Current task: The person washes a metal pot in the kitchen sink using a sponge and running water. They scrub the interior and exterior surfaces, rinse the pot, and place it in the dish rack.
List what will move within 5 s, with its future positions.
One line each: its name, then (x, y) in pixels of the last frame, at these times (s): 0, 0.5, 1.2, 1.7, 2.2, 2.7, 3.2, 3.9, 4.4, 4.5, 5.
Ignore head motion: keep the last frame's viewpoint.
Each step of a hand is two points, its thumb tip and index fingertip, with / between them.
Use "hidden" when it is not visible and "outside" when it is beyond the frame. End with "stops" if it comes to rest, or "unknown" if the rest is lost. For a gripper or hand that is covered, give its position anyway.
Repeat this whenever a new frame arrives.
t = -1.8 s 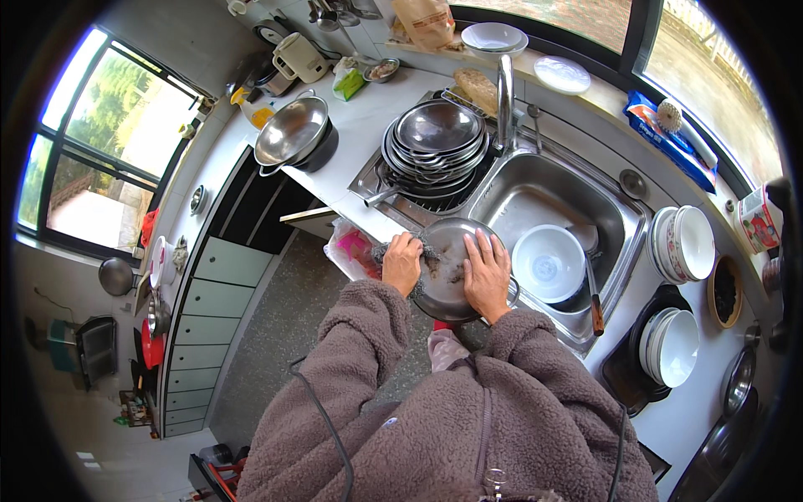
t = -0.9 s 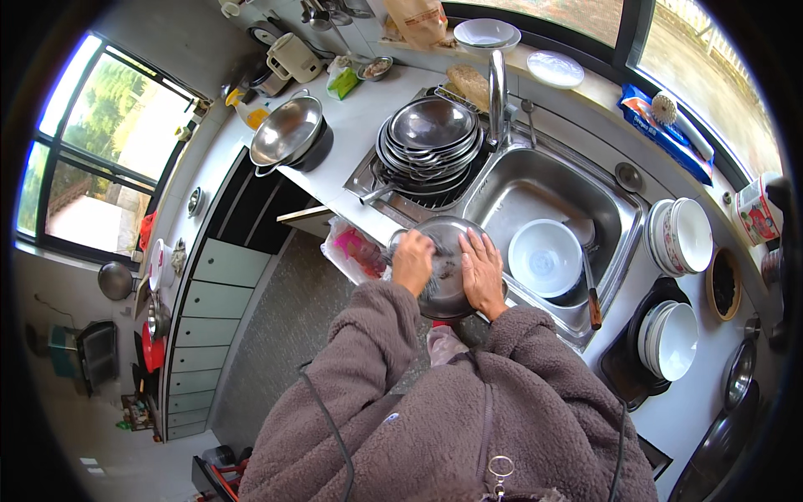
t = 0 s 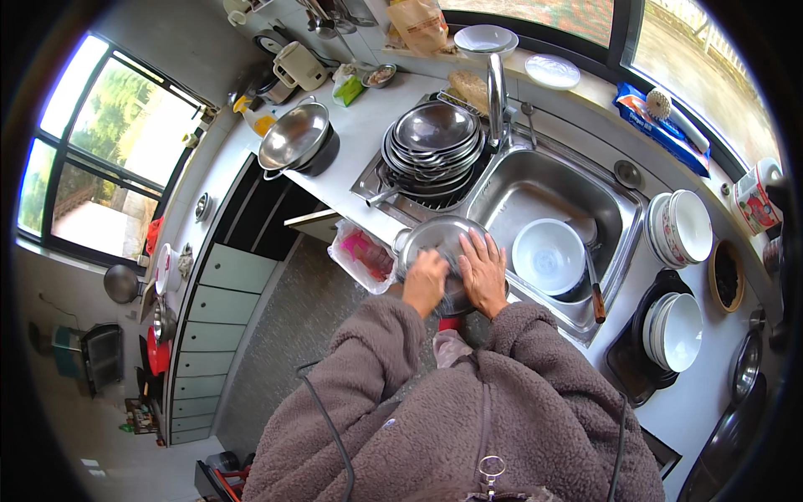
dark gray scouring pad: (435, 266) (439, 262) (430, 254) (413, 254) (432, 261) (402, 255) (419, 263) (403, 263) (417, 231) (455, 230) (417, 267)
left hand: (442, 269)/(441, 267) (449, 271)/(448, 270) (445, 261)/(444, 258) (446, 260)/(443, 257) (442, 261)/(441, 260) (432, 256)/(430, 255) (430, 266)/(429, 264) (418, 253)/(416, 252) (441, 230)/(439, 229) (452, 230)/(451, 230) (433, 247)/(431, 244)

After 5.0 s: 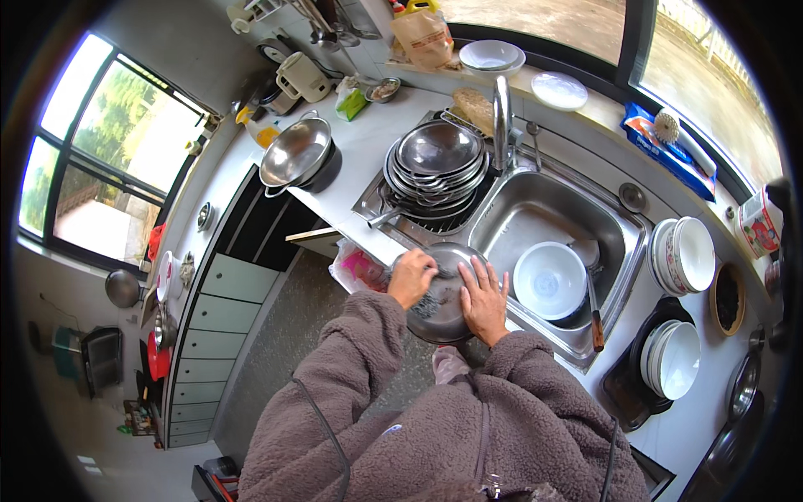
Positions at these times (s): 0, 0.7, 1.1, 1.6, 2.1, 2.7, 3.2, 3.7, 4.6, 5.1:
two-handled steel pot: (445, 291) (441, 289) (450, 290) (468, 294) (514, 273) (498, 276) (475, 270) (462, 251) stops
dark gray scouring pad: (418, 291) (452, 275) (461, 268) (492, 274) (537, 298) (529, 247) (488, 252) (473, 240) stops
left hand: (434, 272)/(432, 268) (414, 283)/(413, 263) (412, 301)/(435, 300) (425, 289)/(446, 285) (482, 226)/(513, 250) (494, 230)/(490, 259) (487, 249)/(499, 240) (450, 251)/(456, 242) (436, 215)/(466, 231) (435, 213)/(467, 233)
right hand: (463, 292)/(462, 266) (445, 309)/(441, 278) (463, 287)/(457, 268) (496, 285)/(496, 266) (531, 312)/(539, 288) (526, 264)/(531, 240) (485, 273)/(487, 255) (474, 256)/(479, 237) (465, 243)/(472, 245) (465, 240)/(475, 240)

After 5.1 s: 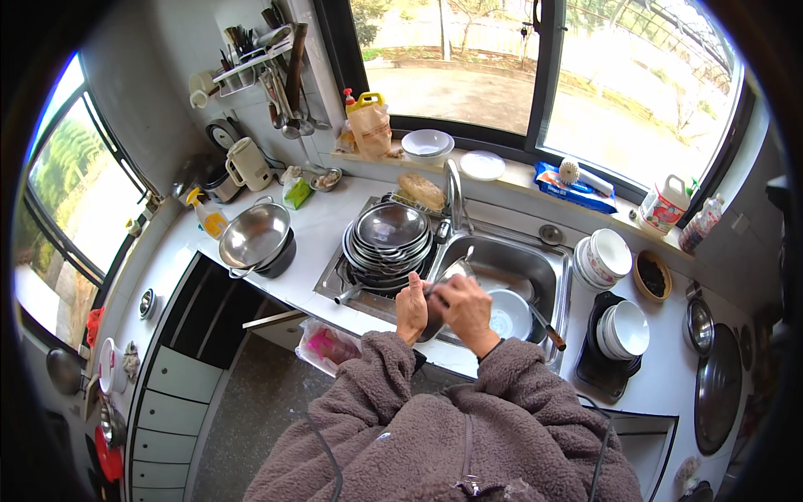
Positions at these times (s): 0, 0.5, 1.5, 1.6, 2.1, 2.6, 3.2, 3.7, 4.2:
two-handled steel pot: (438, 302) (438, 307) (437, 312) (437, 314) (435, 323) (428, 329) (428, 327) stops
dark gray scouring pad: (440, 291) (464, 267) (460, 276) (469, 281) (464, 284) (457, 293) (463, 293) (467, 288) (461, 287)
left hand: (410, 273)/(432, 290) (411, 280)/(413, 303) (397, 295)/(405, 316) (396, 297)/(403, 319) (396, 303)/(398, 322) (389, 309)/(393, 326) (386, 306)/(384, 328) (391, 307)/(390, 326) (400, 306)/(397, 324)
right hand: (439, 290)/(446, 289) (456, 277)/(459, 272) (445, 290)/(448, 285) (450, 285)/(453, 279) (461, 288)/(465, 281) (452, 297)/(455, 289) (457, 295)/(456, 289) (459, 290)/(459, 289) (465, 291)/(466, 290)

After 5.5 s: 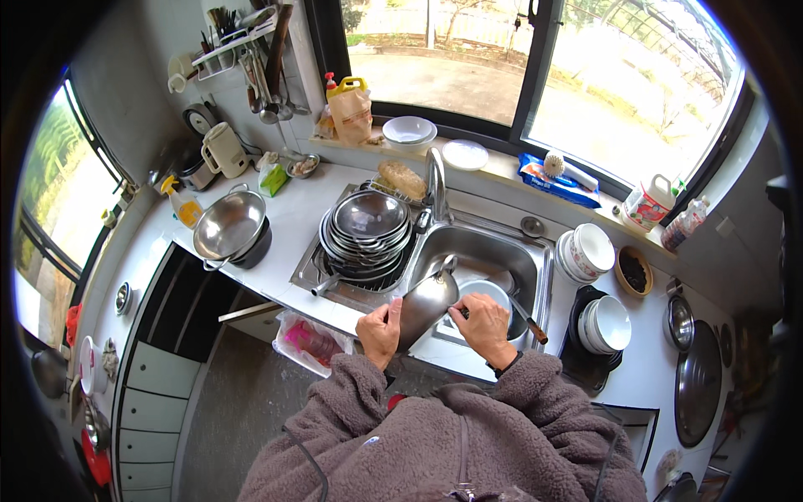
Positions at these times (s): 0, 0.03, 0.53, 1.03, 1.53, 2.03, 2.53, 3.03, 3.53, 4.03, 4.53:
two-handled steel pot: (425, 309) (424, 310) (428, 319) (423, 318) (415, 317) (417, 312) (416, 317) (408, 322) (403, 323) (404, 328) (408, 333)
dark gray scouring pad: (463, 311) (463, 311) (455, 301) (442, 296) (428, 295) (461, 287) (447, 278) (436, 294) (440, 290) (447, 300) (450, 306)
left hand: (403, 302)/(391, 323) (402, 301)/(390, 322) (411, 310)/(398, 327) (408, 304)/(400, 321) (401, 298)/(397, 313) (381, 295)/(382, 310) (375, 300)/(375, 317) (370, 303)/(370, 322) (355, 308)/(363, 329) (354, 316)/(364, 333) (361, 324)/(367, 339)
right hand: (452, 311)/(460, 312) (453, 309)/(461, 311) (447, 296)/(456, 298) (438, 287)/(446, 291) (427, 285)/(435, 288) (443, 286)/(448, 287) (433, 280)/(439, 281) (431, 291)/(435, 289) (434, 290)/(437, 288) (442, 294)/(444, 292) (441, 302)/(438, 299)

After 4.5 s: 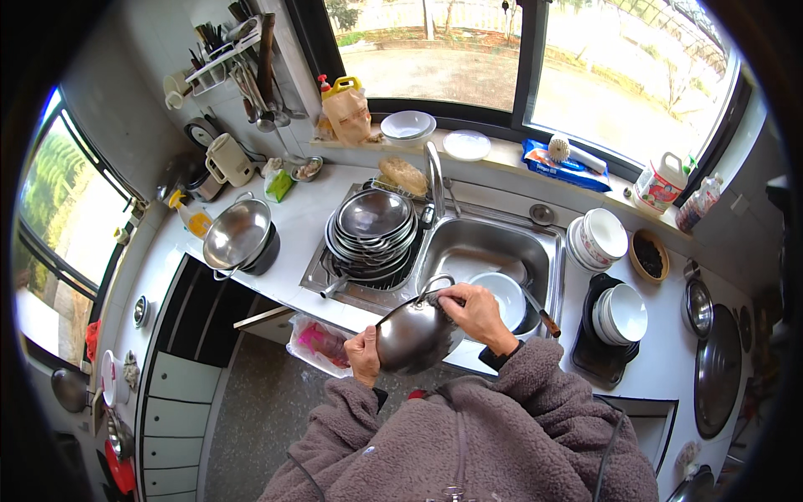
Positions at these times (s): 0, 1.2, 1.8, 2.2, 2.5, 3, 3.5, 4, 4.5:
two-handled steel pot: (417, 331) (437, 305) (439, 308) (435, 308) (441, 306) (441, 298) (443, 298) (445, 303) (450, 301)
dark gray scouring pad: (455, 302) (495, 275) (476, 266) (452, 279) (457, 279) (469, 266) (470, 276) (456, 281) (460, 279)
left hand: (368, 325)/(376, 338) (378, 302)/(393, 308) (422, 292)/(415, 304) (428, 288)/(417, 303) (430, 286)/(419, 299) (428, 278)/(417, 297) (432, 278)/(423, 295) (437, 284)/(431, 292) (442, 280)/(432, 294)
right hand: (445, 299)/(443, 296) (483, 271)/(487, 270) (470, 271)/(476, 263) (451, 284)/(454, 282) (457, 274)/(464, 273) (466, 270)/(467, 262) (462, 272)/(462, 264) (459, 277)/(459, 273) (461, 269)/(470, 268)

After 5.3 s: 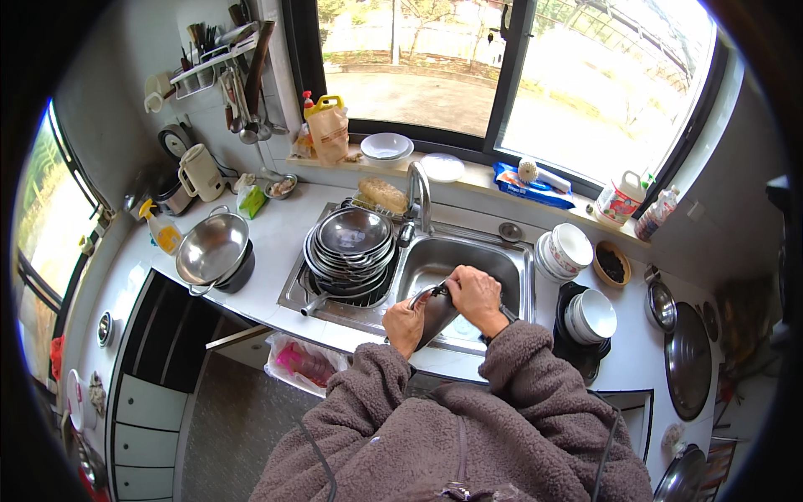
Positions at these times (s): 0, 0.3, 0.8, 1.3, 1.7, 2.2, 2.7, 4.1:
dark gray scouring pad: (447, 289) (447, 290) (459, 303) (472, 315) (483, 311) (466, 312) (458, 302) (450, 303)
right hand: (453, 279)/(459, 281) (447, 288)/(451, 286) (451, 289)/(458, 288) (452, 293)/(462, 301) (471, 288)/(477, 295) (449, 291)/(459, 298) (451, 281)/(458, 284) (438, 285)/(444, 284)

